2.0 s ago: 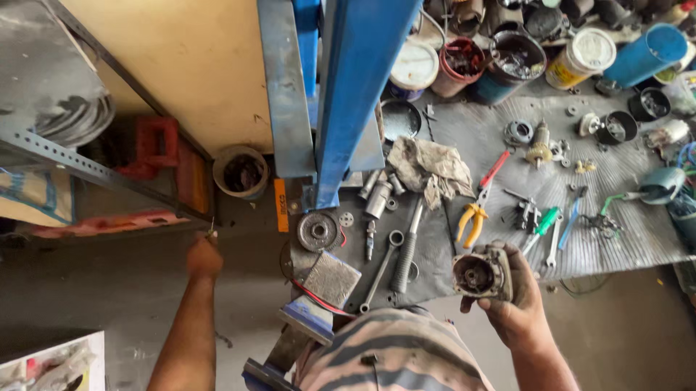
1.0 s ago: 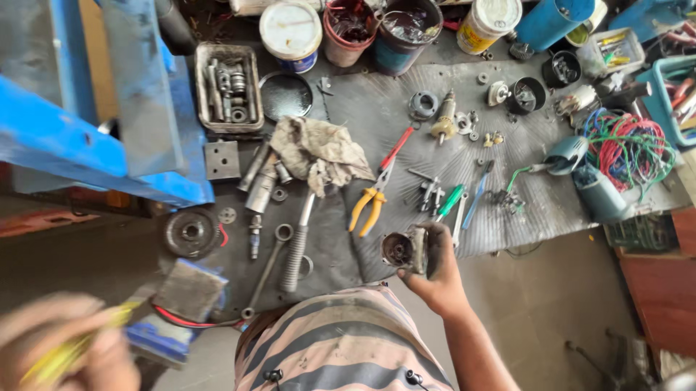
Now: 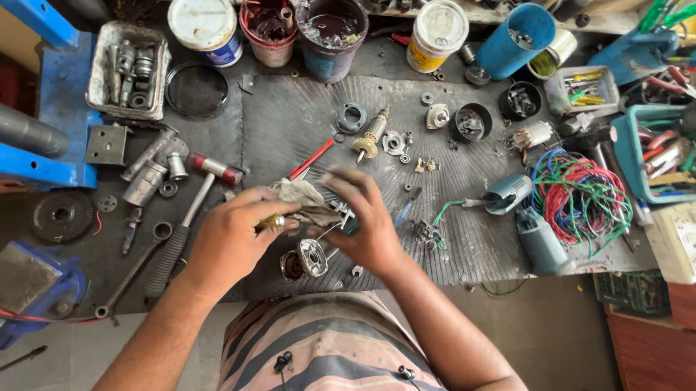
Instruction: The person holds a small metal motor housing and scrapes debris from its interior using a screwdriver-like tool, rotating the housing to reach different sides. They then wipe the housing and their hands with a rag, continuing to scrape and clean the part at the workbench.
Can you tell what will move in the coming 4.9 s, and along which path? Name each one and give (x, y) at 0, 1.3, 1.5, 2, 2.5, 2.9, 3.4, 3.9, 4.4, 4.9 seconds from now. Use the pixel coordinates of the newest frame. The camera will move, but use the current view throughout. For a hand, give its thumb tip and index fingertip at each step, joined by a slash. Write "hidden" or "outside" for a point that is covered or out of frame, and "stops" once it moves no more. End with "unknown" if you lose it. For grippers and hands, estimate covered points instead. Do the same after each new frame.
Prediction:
yellow-handled screwdriver: (272, 222) (217, 199) stops
large dirty rag: (299, 203) (316, 229) (280, 223) (303, 233) (318, 235) (314, 238) (306, 236) (299, 233) stops
red utility knife: (312, 159) (312, 159) (312, 159) (312, 159) (312, 159) (311, 155) (342, 209) (347, 238) (353, 241) (357, 238)
left hand: (289, 228)/(294, 203) (339, 227)/(339, 202) (346, 243)/(344, 231) (336, 213)/(330, 207) (339, 188)/(333, 181) (300, 166)/(288, 157) (334, 228)/(329, 215) (337, 253)/(328, 246) (345, 257)/(332, 253) (351, 254)/(347, 222)
right hand: (318, 232)/(336, 188) (398, 233)/(406, 228) (404, 260)/(421, 221) (386, 241)/(384, 237) (373, 231)/(373, 229) (384, 229)/(376, 225) (380, 224)/(392, 205) (376, 230)/(383, 200) (381, 231)/(385, 222) (379, 242)/(381, 230)

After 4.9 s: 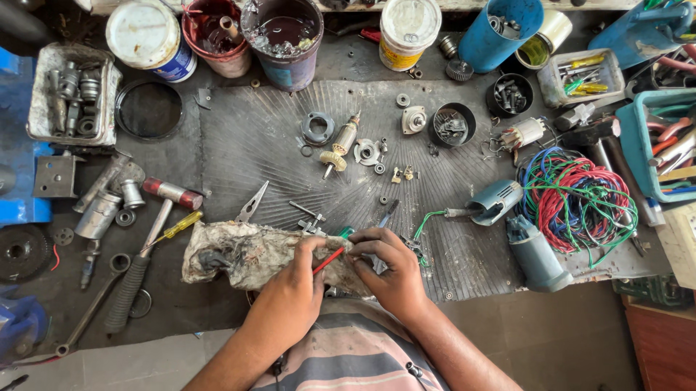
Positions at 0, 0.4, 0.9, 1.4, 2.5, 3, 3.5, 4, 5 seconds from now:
large dirty rag: (263, 255) (267, 254) (263, 254) (263, 255) (267, 226) (270, 238) (277, 247) (262, 247) (293, 332)
red utility knife: (328, 260) (333, 269) (331, 277) (330, 273) (227, 195) stops
left hand: (324, 276)/(319, 242) (339, 278)/(342, 252) (339, 283)/(320, 280) (328, 282)/(326, 295) (347, 260)/(334, 249) (358, 294)/(339, 296) (349, 321)/(325, 320) (339, 293)/(327, 283) (337, 375)/(329, 367)
right hand: (353, 262)/(354, 250) (377, 266)/(374, 258) (354, 271)/(351, 269) (351, 279)/(357, 280) (350, 260)/(353, 246) (364, 253)/(359, 263) (379, 291)/(370, 292) (379, 277)/(370, 249) outside/(435, 386)

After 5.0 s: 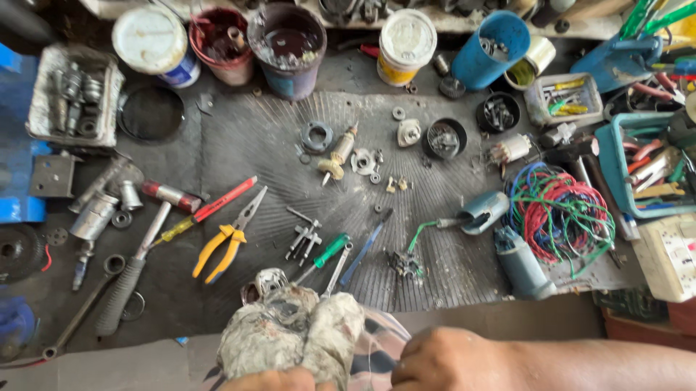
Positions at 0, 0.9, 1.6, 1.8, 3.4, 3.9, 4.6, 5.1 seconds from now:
large dirty rag: (288, 337) (307, 291) (303, 260) (308, 261) (277, 287) (363, 286) (75, 207) (75, 207)
small strip of rag: hidden hidden hidden hidden hidden hidden (356, 282) (233, 287)
left hand: (331, 380)/(323, 372) (339, 302)/(330, 286) (315, 200)/(306, 191) (324, 195)/(313, 189) (403, 173)/(382, 163) (340, 337)/(327, 331) (184, 286)/(172, 237) (182, 301)/(188, 298)
right hand: outside/(426, 390) (405, 306)/(372, 265) (324, 194)/(306, 183) (315, 175)/(299, 173) unknown

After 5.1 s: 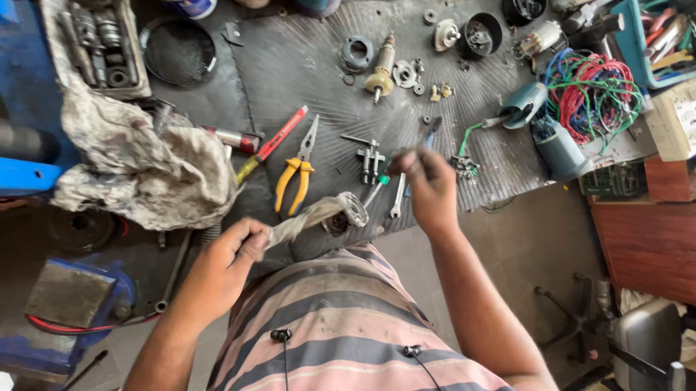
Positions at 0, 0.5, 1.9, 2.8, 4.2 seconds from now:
small metal motor housing: (346, 214) (347, 217) (428, 203) (476, 197) (470, 204)
yellow-handled screwdriver: (247, 169) (247, 169) (247, 169) (226, 181) (427, 260)
small strip of rag: (310, 219) (284, 220) (412, 221) (442, 228) (452, 226)
left hand: (267, 240)/(268, 238) (291, 241)/(280, 214) (416, 240)/(417, 220) (238, 190)/(217, 185) (420, 258)/(443, 239)
right hand: (400, 160)/(394, 155) (363, 236)/(341, 191) (434, 230)/(418, 183) (481, 234)/(455, 174) (481, 229)/(435, 170)

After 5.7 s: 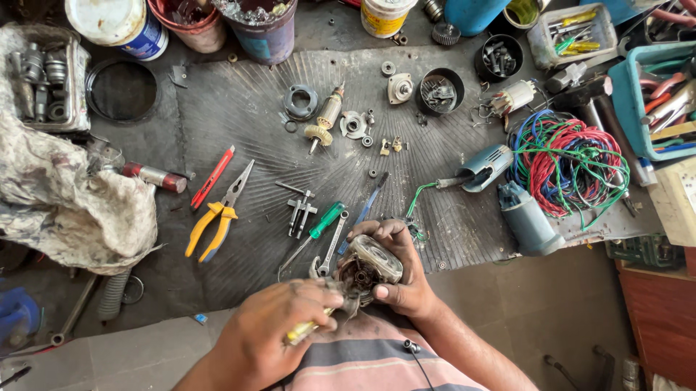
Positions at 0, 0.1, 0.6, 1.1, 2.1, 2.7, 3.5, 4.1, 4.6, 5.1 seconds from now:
small metal motor housing: (368, 267) (371, 266) (368, 273) (364, 261) (362, 262) (359, 260) (367, 254) (374, 252) (364, 258) (360, 258)
yellow-handled screwdriver: (308, 327) (292, 316) (298, 318) (318, 295) (310, 281) (327, 322) (332, 269) hidden hidden hidden
small strip of rag: (346, 298) (347, 296) (324, 270) (349, 268) (323, 240) (303, 255) (331, 227) (337, 242) (324, 261) (322, 256)
left hand: (319, 324)/(321, 317) (317, 314)/(304, 304) (325, 321)/(305, 306) (339, 298)/(332, 290) (319, 280)/(319, 258) (341, 313)/(343, 289) (307, 312)/(325, 277) (297, 287)/(298, 272) (327, 306)/(333, 287) (306, 298)/(326, 273)
right hand: (379, 294)/(377, 234) (385, 291)/(381, 232) (383, 291)/(370, 232) (363, 291)/(368, 232) (358, 292)/(374, 228) (388, 273)/(351, 217) (385, 278)/(367, 216) (398, 280)/(382, 214) (381, 283)/(368, 215) (376, 280)/(364, 217)

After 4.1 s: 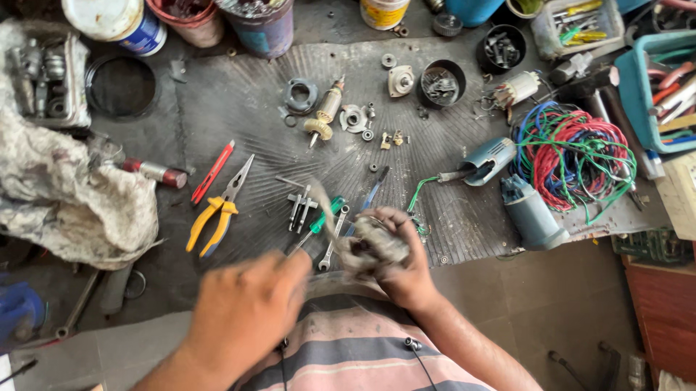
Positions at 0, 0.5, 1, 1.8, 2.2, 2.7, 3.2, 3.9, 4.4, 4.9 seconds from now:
small metal motor housing: (374, 247) (364, 252) (361, 252) (361, 250) (372, 250) (372, 252) (373, 253) (375, 256) (378, 261) (378, 265)
yellow-handled screwdriver: hidden hidden hidden hidden (348, 266) hidden hidden hidden (331, 288) (312, 293)
small strip of rag: (337, 237) (324, 255) (322, 250) (318, 249) (338, 248) (346, 265) (354, 261) (352, 256) (345, 263) (343, 278)
left hand: (297, 282)/(298, 267) (327, 301)/(333, 281) (306, 292)/(326, 268) (315, 285)/(329, 267) (332, 294)/(333, 276) (347, 299)/(354, 275) (348, 292)/(350, 268) (355, 286)/(352, 273) (349, 292)/(348, 278) (315, 303)/(322, 284)
right hand: (398, 274)/(382, 208) (381, 278)/(369, 209) (376, 274)/(364, 212) (381, 264)/(363, 210) (397, 267)/(373, 206) (394, 279)/(380, 206) (390, 282)/(377, 207) (385, 289)/(385, 214) (360, 296)/(389, 231) (372, 310)/(399, 214)

